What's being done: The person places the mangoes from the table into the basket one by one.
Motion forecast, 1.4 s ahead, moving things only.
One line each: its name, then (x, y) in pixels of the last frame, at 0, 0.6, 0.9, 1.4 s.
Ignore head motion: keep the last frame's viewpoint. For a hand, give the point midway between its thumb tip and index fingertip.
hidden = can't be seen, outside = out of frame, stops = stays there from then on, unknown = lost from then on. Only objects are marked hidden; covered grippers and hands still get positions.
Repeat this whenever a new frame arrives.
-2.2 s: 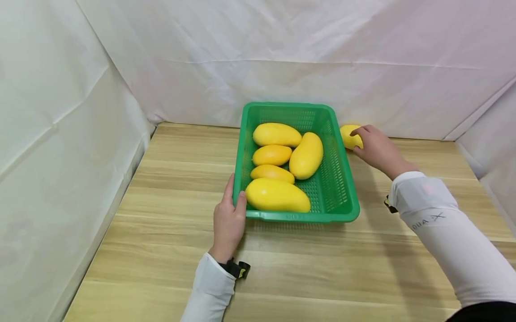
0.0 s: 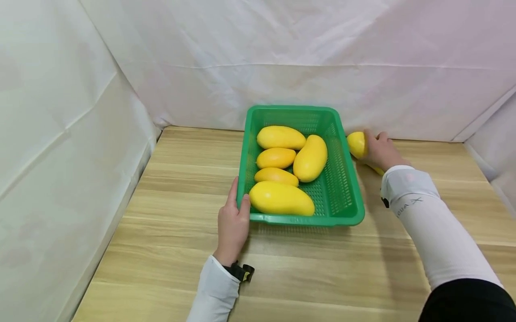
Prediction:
large yellow mango: (365, 152) (374, 146) (376, 137) (362, 125)
right hand: (362, 144) (371, 136) (370, 126) (361, 114)

